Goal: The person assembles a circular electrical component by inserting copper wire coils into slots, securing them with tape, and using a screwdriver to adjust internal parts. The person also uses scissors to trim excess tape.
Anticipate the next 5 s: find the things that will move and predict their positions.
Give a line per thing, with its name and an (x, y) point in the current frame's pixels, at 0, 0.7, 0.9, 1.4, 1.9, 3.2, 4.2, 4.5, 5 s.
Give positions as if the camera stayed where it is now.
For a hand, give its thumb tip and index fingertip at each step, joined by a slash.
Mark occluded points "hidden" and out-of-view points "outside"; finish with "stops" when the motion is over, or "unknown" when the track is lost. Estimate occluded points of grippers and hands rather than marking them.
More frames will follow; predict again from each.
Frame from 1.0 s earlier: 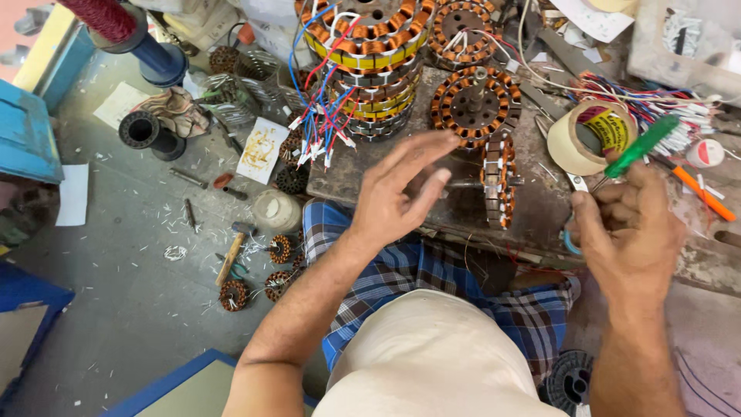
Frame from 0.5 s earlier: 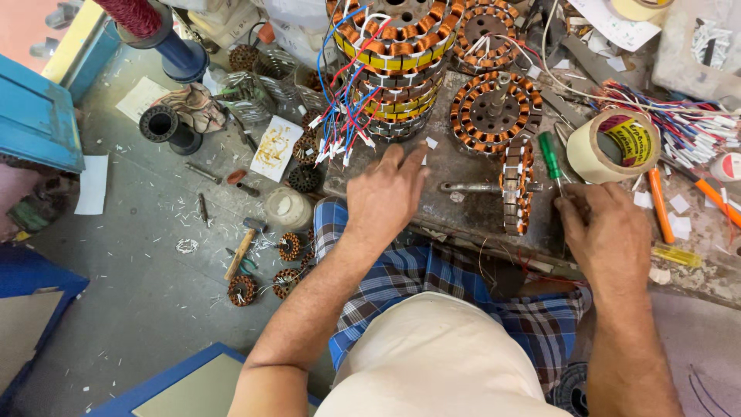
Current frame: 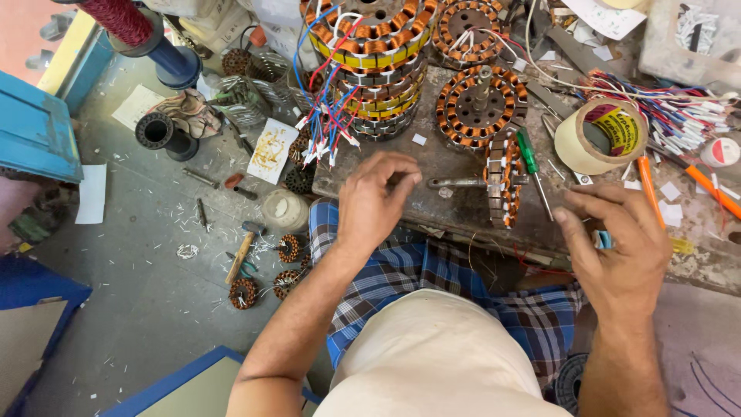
copper-wound stator with shaft: (501, 180) (501, 180) (501, 180) (502, 182) (497, 180) (525, 187) (531, 188) stops
small white insulation paper piece: hidden (487, 273) (491, 270) (509, 207) (505, 201) hidden hidden hidden hidden
left hand: (418, 178)/(414, 172) (484, 281)/(488, 234) (481, 272)/(483, 230) (479, 211)/(491, 140) (481, 202)/(497, 139) (496, 202)/(518, 141) (496, 206)/(521, 142) (496, 207)/(522, 143) (497, 209)/(527, 147)
right hand: (557, 213)/(571, 201) (496, 279)/(498, 244) (493, 281)/(490, 255) (517, 220)/(523, 206) (514, 212)/(515, 192) (519, 209)/(521, 196) (521, 208)/(523, 192) (519, 212)/(523, 194) (519, 219)/(526, 201)

